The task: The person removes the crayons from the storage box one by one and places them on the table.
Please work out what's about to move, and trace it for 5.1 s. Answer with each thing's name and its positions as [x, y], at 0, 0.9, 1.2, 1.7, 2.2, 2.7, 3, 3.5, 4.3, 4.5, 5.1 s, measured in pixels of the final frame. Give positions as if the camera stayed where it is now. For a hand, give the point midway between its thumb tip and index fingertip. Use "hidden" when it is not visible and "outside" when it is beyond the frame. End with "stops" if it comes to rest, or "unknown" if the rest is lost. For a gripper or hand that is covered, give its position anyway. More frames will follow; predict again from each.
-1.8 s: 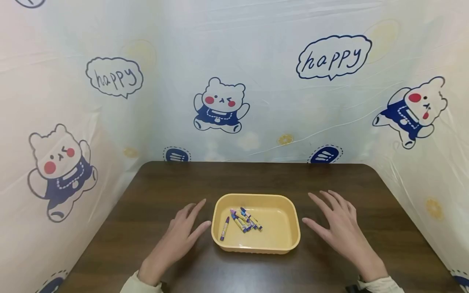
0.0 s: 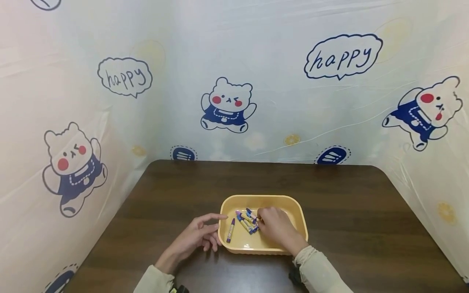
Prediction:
pale pink crayon: [260, 221] [265, 212] [268, 211] [274, 212] [280, 213] [298, 211] [311, 213] [316, 227] [316, 237] stops
right hand: [253, 223] [260, 215] [261, 214] [267, 215] [273, 215] [290, 213] [303, 214] [308, 224] [310, 237] [311, 235] [302, 214]

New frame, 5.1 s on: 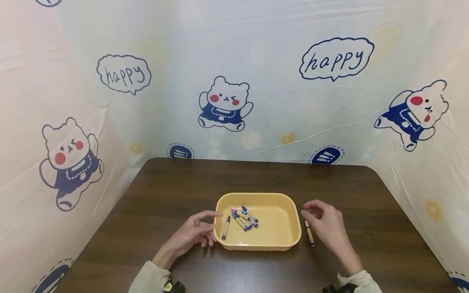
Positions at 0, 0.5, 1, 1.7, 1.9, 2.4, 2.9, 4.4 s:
purple crayon: [239, 216] [239, 216] [239, 216] [238, 214] [238, 213] [238, 215] [238, 214] [248, 210]
right hand: [296, 211] [270, 206] [245, 205] [232, 215] [234, 218] [236, 219] [236, 219] [242, 211]

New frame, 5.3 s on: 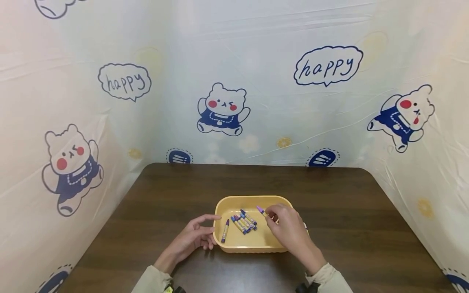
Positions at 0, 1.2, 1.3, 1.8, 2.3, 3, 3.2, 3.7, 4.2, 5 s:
purple crayon: [265, 215] [312, 216] [313, 220] [315, 231] [311, 233] stops
right hand: [260, 217] [305, 218] [306, 221] [309, 231] [308, 232] [309, 228] [309, 225] [300, 215] [278, 209] [246, 205]

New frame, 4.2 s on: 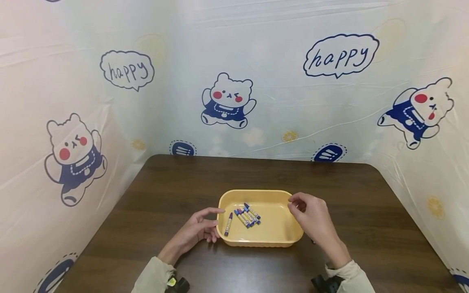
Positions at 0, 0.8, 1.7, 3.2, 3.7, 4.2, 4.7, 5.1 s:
dark blue crayon: [251, 211] [251, 211] [252, 211] [271, 212] [298, 213] [322, 218] [320, 228] [319, 229]
right hand: [283, 205] [250, 200] [246, 215] [266, 216] [292, 217] [315, 218] [313, 227] [314, 228]

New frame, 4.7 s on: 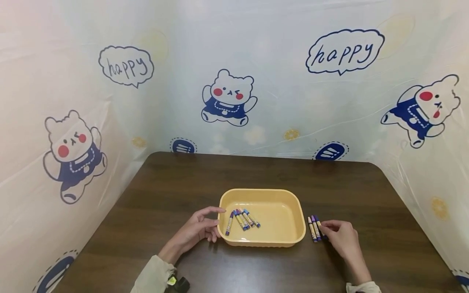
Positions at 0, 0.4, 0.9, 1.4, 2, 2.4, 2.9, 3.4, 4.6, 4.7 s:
light blue crayon: [252, 218] [252, 218] [252, 218] [252, 218] [252, 218] [251, 217] [253, 217] [254, 216] [264, 206] [269, 207]
right hand: [314, 227] [315, 227] [316, 225] [298, 209] [253, 203] [246, 218] [248, 220] [250, 219] [259, 208] [264, 209]

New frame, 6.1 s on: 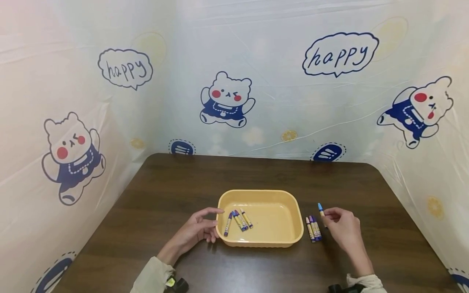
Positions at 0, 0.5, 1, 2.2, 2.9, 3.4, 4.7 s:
light blue crayon: [323, 216] [320, 227] stops
peach crayon: [247, 219] [247, 219] [247, 219] [247, 219] [246, 217] [249, 220] [254, 209]
right hand: [317, 216] [314, 227] [315, 227] [253, 203] [241, 219] [243, 221] [247, 211]

